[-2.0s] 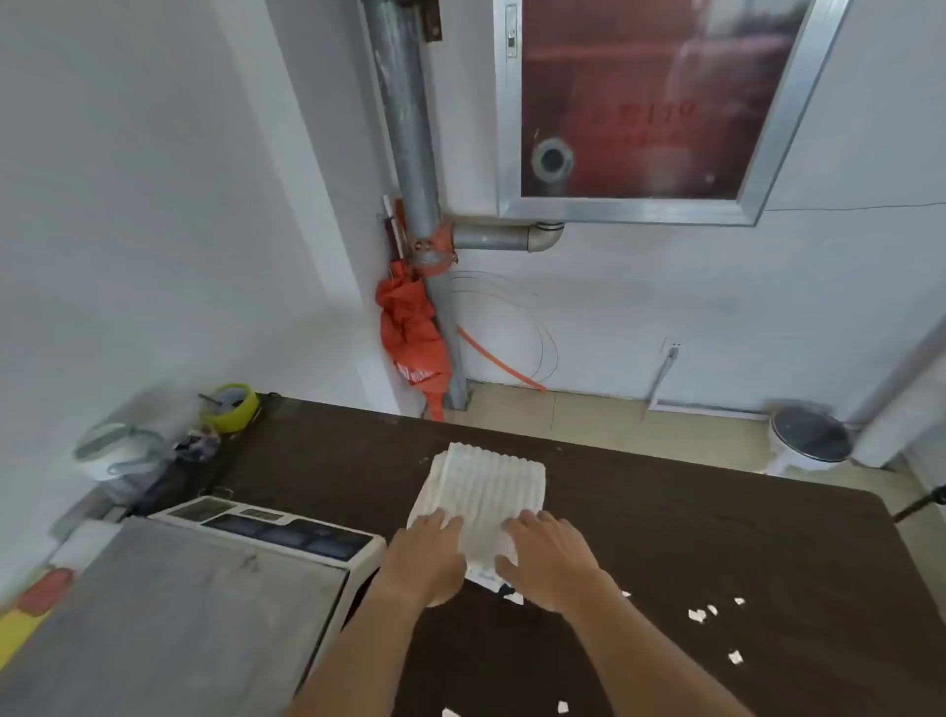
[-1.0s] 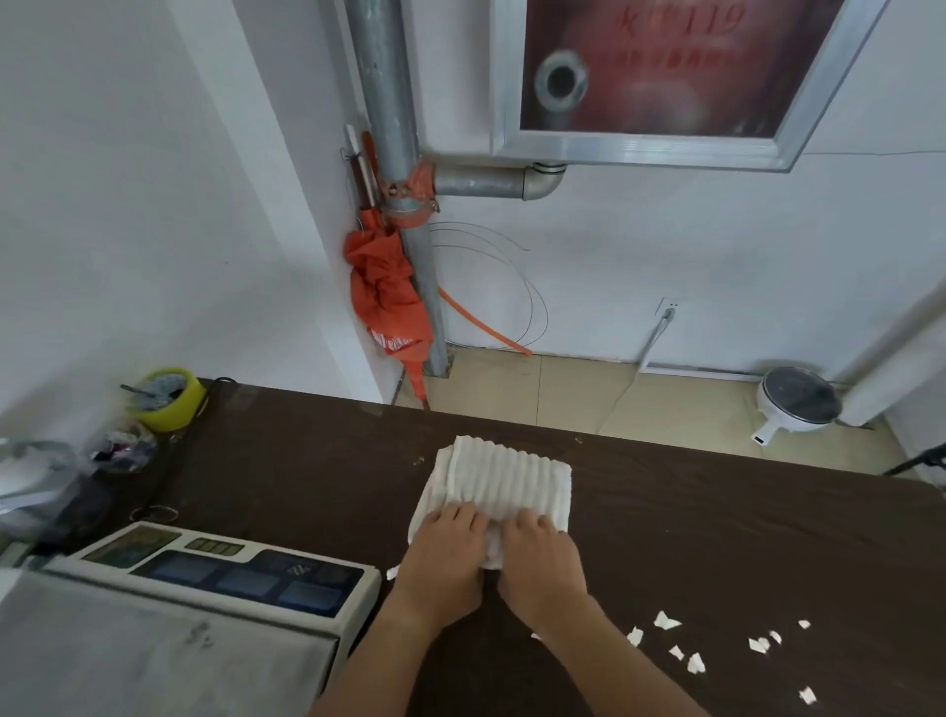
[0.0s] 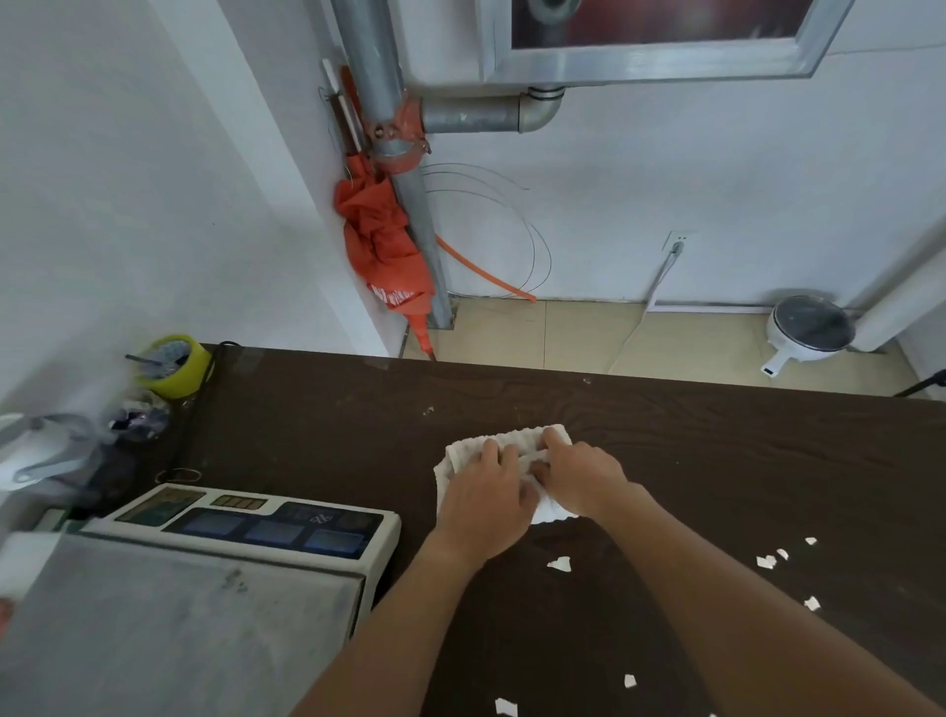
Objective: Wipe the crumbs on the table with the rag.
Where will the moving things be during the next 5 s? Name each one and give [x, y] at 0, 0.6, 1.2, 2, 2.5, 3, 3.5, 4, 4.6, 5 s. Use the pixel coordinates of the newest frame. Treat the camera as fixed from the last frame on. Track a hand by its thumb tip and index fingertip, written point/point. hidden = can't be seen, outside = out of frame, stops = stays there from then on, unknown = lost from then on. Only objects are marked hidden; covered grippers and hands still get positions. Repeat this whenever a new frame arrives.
white ribbed rag: [508, 467] [523, 493] [511, 506] [541, 582] [623, 605] [529, 590] [445, 704] outside outside outside
left hand: [531, 480]/[516, 461] [518, 476]/[496, 472] [525, 523]/[479, 449] [559, 585]/[499, 568] [627, 612]/[573, 586] [504, 620]/[494, 586] outside/[395, 707] outside outside outside
right hand: [538, 458]/[545, 447] [540, 519]/[539, 450] [527, 505]/[515, 458] [555, 588]/[519, 530] [636, 606]/[589, 561] [553, 583]/[511, 540] [457, 697]/[417, 668] outside outside/[637, 709] outside

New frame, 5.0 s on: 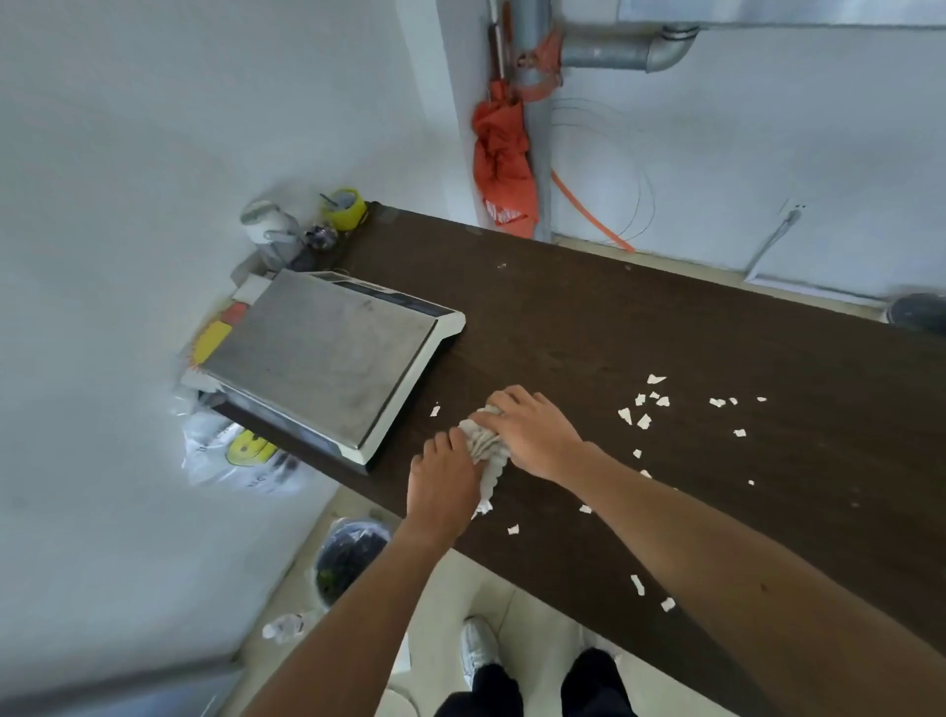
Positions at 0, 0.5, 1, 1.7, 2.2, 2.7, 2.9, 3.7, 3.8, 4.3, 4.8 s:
white ribbed rag: [485, 448] [410, 488] [459, 525] [559, 517] [626, 515] [605, 520] [576, 489] [546, 341] [553, 337] [624, 342] [658, 401]
white paper crumbs: [653, 417] [653, 417] [653, 417] [653, 417] [653, 417] [653, 417] [653, 417] [653, 417] [653, 417] [653, 417] [670, 501]
left hand: [483, 461]/[458, 443] [411, 498]/[381, 483] [463, 515]/[430, 515] [570, 518]/[533, 512] [636, 521]/[597, 508] [611, 518]/[559, 499] [582, 482]/[541, 478] [559, 360]/[536, 350] [569, 355]/[547, 346] [611, 356]/[601, 336] [658, 396]/[638, 369]
right hand: [504, 445]/[474, 413] [423, 481]/[397, 449] [462, 505]/[435, 482] [559, 494]/[538, 480] [619, 489]/[600, 475] [571, 486]/[559, 477] [555, 450]/[534, 440] [527, 336]/[524, 316] [538, 328]/[535, 309] [625, 330]/[628, 297] [672, 376]/[673, 358]

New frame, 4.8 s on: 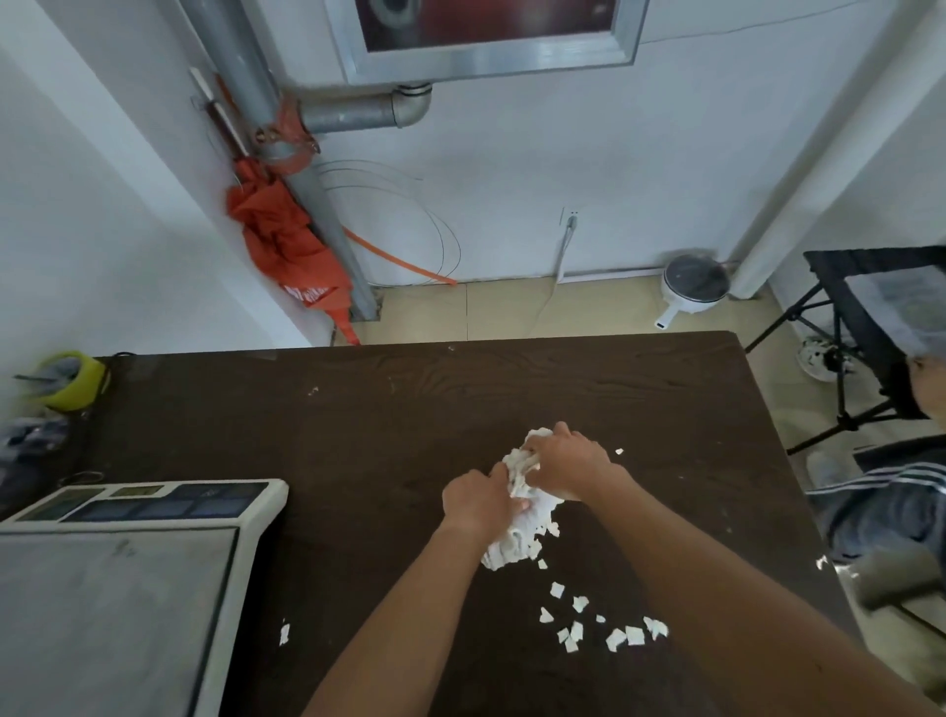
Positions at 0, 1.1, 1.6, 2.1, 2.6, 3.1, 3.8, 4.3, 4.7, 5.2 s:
white ribbed rag: [528, 500] [467, 541] [392, 498] [376, 418] [440, 384] [531, 367] [681, 369] [726, 390] [735, 460] [642, 470]
left hand: [526, 495]/[496, 465] [468, 539]/[432, 531] [403, 505]/[375, 508] [382, 433]/[360, 427] [438, 394]/[412, 383] [527, 377]/[501, 366] [670, 377]/[646, 355] [705, 398]/[687, 369] [696, 430]/[724, 407] [607, 442]/[636, 416]
right hand: [531, 472]/[524, 445] [474, 510]/[458, 473] [398, 467]/[362, 449] [364, 414]/[346, 386] [441, 372]/[420, 340] [544, 355]/[527, 324] [698, 362]/[688, 327] [745, 398]/[745, 363] [742, 455]/[774, 469] [650, 462]/[677, 473]

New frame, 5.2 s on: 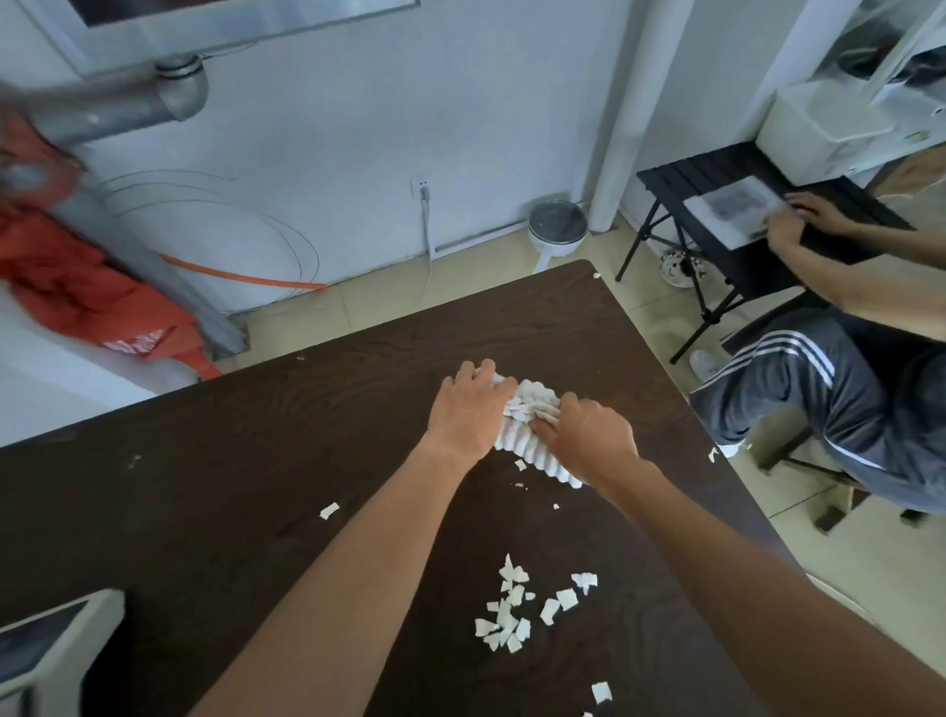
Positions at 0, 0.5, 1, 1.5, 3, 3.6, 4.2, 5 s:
white ribbed rag: [531, 424] [516, 513] [440, 471] [276, 491] [446, 553] [521, 586] [535, 607] [494, 574]
white paper crumbs: [520, 608] [520, 608] [520, 608] [520, 608] [520, 608] [561, 620] [571, 653] [541, 646]
left hand: [489, 408]/[511, 371] [470, 516]/[484, 470] [406, 470]/[403, 436] [243, 502]/[229, 480] [430, 567]/[407, 531] [498, 598]/[478, 554] [511, 615]/[498, 570] [471, 594]/[473, 580]
right hand: [535, 414]/[565, 415] [519, 503]/[547, 488] [447, 458]/[473, 438] [281, 467]/[291, 432] [456, 503]/[428, 485] [546, 537]/[516, 510] [563, 566]/[545, 531] [547, 632]/[544, 633]

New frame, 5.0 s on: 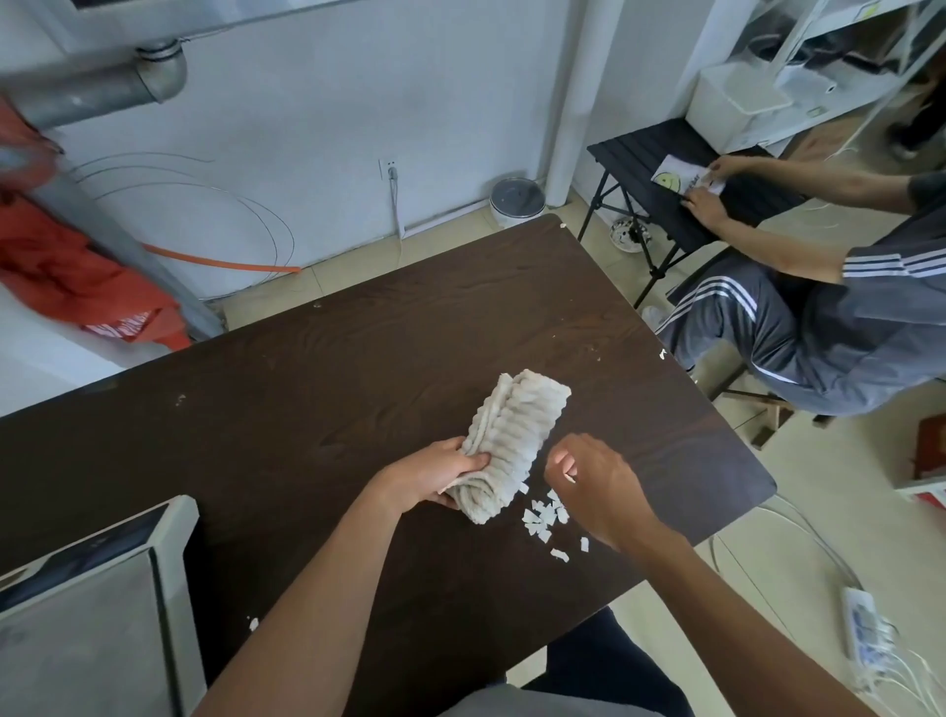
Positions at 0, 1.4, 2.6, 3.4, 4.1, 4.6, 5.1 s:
white ribbed rag: [507, 444] [539, 426] [548, 372] [517, 395] [559, 352] [570, 312] [574, 358]
left hand: [492, 456]/[490, 454] [523, 440]/[520, 437] [543, 382]/[536, 386] [504, 408]/[483, 402] [544, 382]/[544, 342] [547, 348]/[532, 295] [512, 430]/[484, 369]
right hand: [553, 465]/[551, 469] [551, 482]/[550, 494] [611, 360]/[604, 337] [560, 381]/[533, 333] [557, 376]/[535, 327] [571, 330]/[546, 299] [592, 377]/[576, 354]

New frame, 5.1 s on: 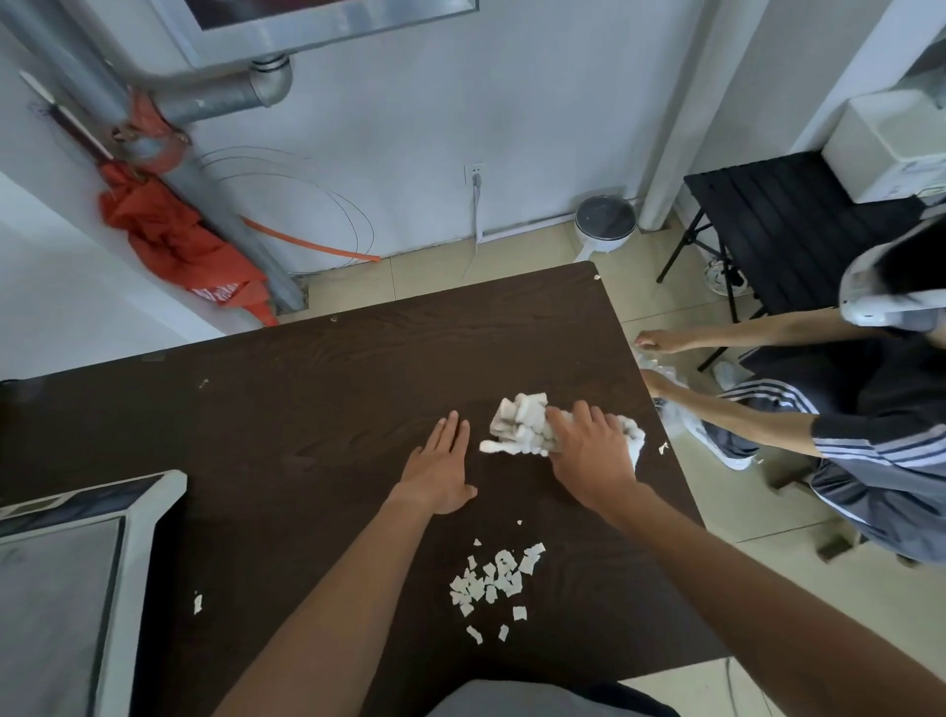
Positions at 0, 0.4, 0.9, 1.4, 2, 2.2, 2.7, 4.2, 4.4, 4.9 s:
white ribbed rag: [553, 432] [550, 440] [539, 444] [506, 364] [528, 301] [556, 308] [542, 433] [571, 305] [586, 332] [630, 445]
left hand: [472, 489]/[462, 419] [468, 495]/[431, 425] [458, 507]/[431, 426] [457, 509]/[429, 426] [459, 506]/[431, 425] [459, 507]/[431, 423] [459, 507]/[430, 423] [458, 509]/[430, 425] [457, 510]/[430, 425] [460, 507]/[432, 433]
right hand: [566, 457]/[557, 427] [549, 461]/[549, 422] [542, 471]/[537, 435] [522, 376]/[498, 349] [540, 323]/[525, 290] [567, 327]/[554, 295] [545, 452]/[538, 418] [581, 306]/[568, 284] [595, 335]/[582, 303] [640, 450]/[631, 435]

